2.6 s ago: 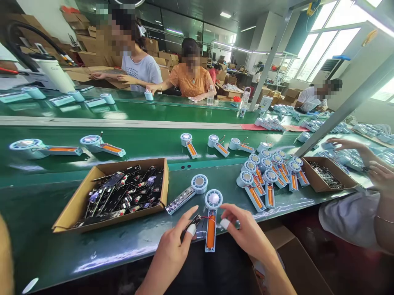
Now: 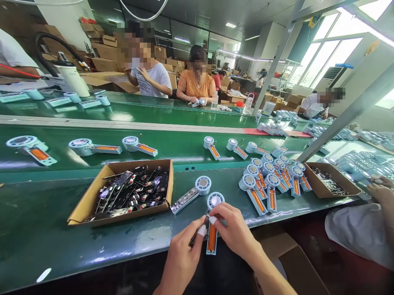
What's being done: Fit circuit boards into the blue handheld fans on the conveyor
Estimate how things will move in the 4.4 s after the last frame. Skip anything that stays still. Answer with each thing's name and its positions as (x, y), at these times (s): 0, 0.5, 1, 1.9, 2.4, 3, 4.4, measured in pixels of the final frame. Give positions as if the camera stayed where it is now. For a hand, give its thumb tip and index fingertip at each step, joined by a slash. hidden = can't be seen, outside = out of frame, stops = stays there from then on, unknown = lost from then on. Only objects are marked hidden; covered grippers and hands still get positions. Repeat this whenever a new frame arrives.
blue handheld fan: (214, 220) (214, 220) (217, 223) (212, 219) (214, 220) (208, 217) (226, 200)
black circuit board: (197, 231) (197, 230) (231, 241) (235, 221) (219, 252) (217, 232) (230, 208)
left hand: (201, 229)/(209, 220) (204, 225)/(213, 218) (222, 228)/(219, 222) (215, 221)/(213, 212) (216, 219)/(214, 216) (212, 219)/(211, 217) (203, 206)/(206, 203)
right hand: (213, 218)/(206, 218) (212, 215)/(206, 218) (221, 219)/(220, 225) (226, 224)/(226, 213) (208, 258)/(219, 264) (216, 238)/(216, 228) (231, 221)/(231, 199)

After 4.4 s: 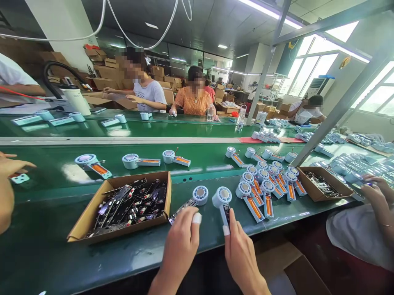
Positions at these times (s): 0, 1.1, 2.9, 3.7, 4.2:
blue handheld fan: (224, 209) (216, 150) (244, 149) stops
blue handheld fan with circuit board: (191, 203) (210, 152) (239, 151) stops
blue handheld fan: (94, 165) (94, 165) (183, 160) (204, 206) (200, 201)
blue handheld fan: (140, 161) (140, 161) (199, 160) (218, 208) (213, 200)
blue handheld fan: (175, 158) (175, 158) (208, 157) (224, 196) (224, 196)
left hand: (201, 215)/(204, 212) (190, 218)/(197, 213) (185, 214)/(192, 210) (164, 178)/(159, 172) (143, 166)/(144, 169)
right hand: (229, 229)/(227, 206) (211, 157)/(216, 153) (189, 171)/(199, 171) (233, 228)/(227, 227) (199, 207)/(195, 211)

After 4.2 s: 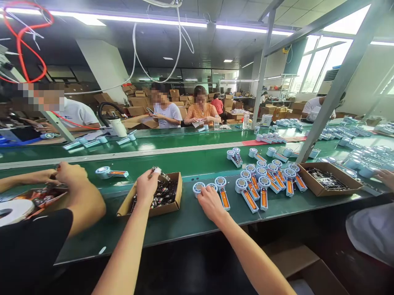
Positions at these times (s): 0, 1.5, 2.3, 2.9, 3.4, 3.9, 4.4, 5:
blue handheld fan: (202, 194) (200, 201) (198, 202) (198, 204) (198, 204) (196, 205) (194, 208) (195, 210)
black circuit board: (160, 174) (188, 207) (185, 213) (190, 216) (190, 215) (191, 215) (183, 217) (184, 215)
left hand: (159, 167)/(160, 170) (193, 205)/(193, 211) (194, 206)/(195, 215) (192, 212)/(196, 222) (187, 218)/(194, 220) (188, 216)/(195, 221) (181, 220)/(187, 206) (179, 221)/(193, 213)
right hand: (201, 199)/(198, 202) (199, 206)/(194, 209) (199, 209)/(192, 208) (200, 209)/(195, 210) (197, 210)/(193, 212) (195, 208)/(191, 212) (212, 209)/(201, 202) (192, 205)/(190, 205)

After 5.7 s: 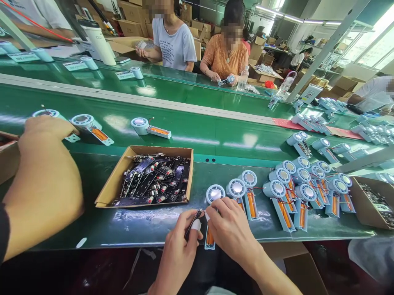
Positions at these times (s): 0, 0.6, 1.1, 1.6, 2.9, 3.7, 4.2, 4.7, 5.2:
blue handheld fan: (213, 212) (213, 213) (213, 212) (214, 211) (212, 215) (212, 216) (213, 216) (217, 223) (213, 213)
black circuit board: (193, 224) (193, 225) (193, 225) (197, 225) (196, 227) (201, 226) (206, 228) (230, 241) (235, 256)
left hand: (195, 224)/(199, 215) (197, 223)/(201, 216) (198, 222)/(205, 216) (195, 223)/(204, 208) (196, 225)/(204, 215) (198, 224)/(207, 215) (203, 228)/(213, 216) (218, 222)/(219, 216) (215, 220)/(212, 205)
right hand: (213, 213)/(209, 219) (211, 212)/(202, 216) (210, 213)/(201, 216) (234, 219)/(221, 213) (211, 216)/(204, 217) (213, 214)/(205, 213) (212, 215)/(207, 220) (211, 237)/(215, 231) (227, 218)/(226, 213)

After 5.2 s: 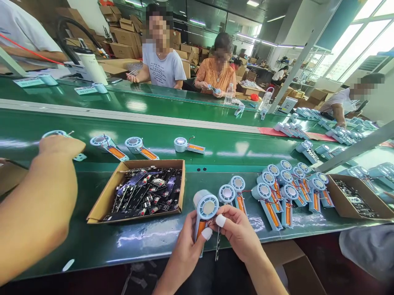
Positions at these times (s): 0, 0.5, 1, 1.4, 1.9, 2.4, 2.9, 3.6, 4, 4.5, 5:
blue handheld fan: (204, 218) (199, 213) (206, 220) (206, 213) (204, 206) (212, 200) (211, 197) stops
blue handheld fan: (228, 199) (228, 199) (228, 199) (228, 199) (228, 199) (228, 199) (228, 199) (235, 223) (234, 223) (230, 218) (230, 218)
black circuit board: (218, 242) (210, 224) (218, 235) (211, 228) (207, 218) (212, 206) (196, 205) stops
left hand: (206, 225)/(204, 212) (200, 216)/(200, 207) (203, 221)/(208, 210) (204, 216)/(206, 210) (203, 214)/(200, 203) (177, 199)/(186, 194) (148, 170)/(151, 169) (222, 226)/(216, 227) (221, 230)/(220, 223) (220, 226)/(219, 229) (211, 229)/(212, 233)
right hand: (215, 219)/(216, 216) (216, 229)/(215, 234) (211, 218)/(220, 247) (212, 233)/(212, 226) (212, 239)/(207, 208) (214, 223)/(217, 201) (251, 214)/(242, 208) (235, 209)/(234, 209) (238, 212)/(234, 213) (230, 230)/(216, 226) (228, 226)/(221, 231)

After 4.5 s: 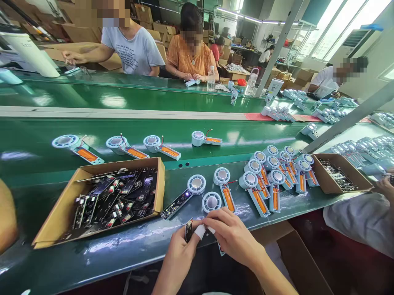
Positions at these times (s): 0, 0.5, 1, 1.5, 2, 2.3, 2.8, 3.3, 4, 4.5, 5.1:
black circuit board: (188, 231) (193, 226) (197, 226) (199, 222) (200, 222) (199, 223) (200, 224) (192, 228) (195, 225) (194, 234) (194, 235)
left hand: (204, 223)/(206, 225) (195, 227)/(198, 230) (199, 225)/(205, 232) (194, 229)/(203, 228) (195, 229)/(203, 229) (195, 226)/(200, 236) (199, 226)/(202, 236) (190, 231)/(196, 216) (200, 224)/(203, 236) (194, 234)/(201, 220) (197, 233)/(204, 221)
right hand: (215, 225)/(199, 224) (212, 222)/(206, 227) (212, 220)/(206, 227) (211, 217)/(206, 226) (211, 218)/(208, 228) (209, 218)/(206, 224) (212, 219)/(203, 220) (212, 221)/(203, 224) (209, 224)/(202, 228) (209, 220)/(208, 229) (209, 220)/(210, 229)

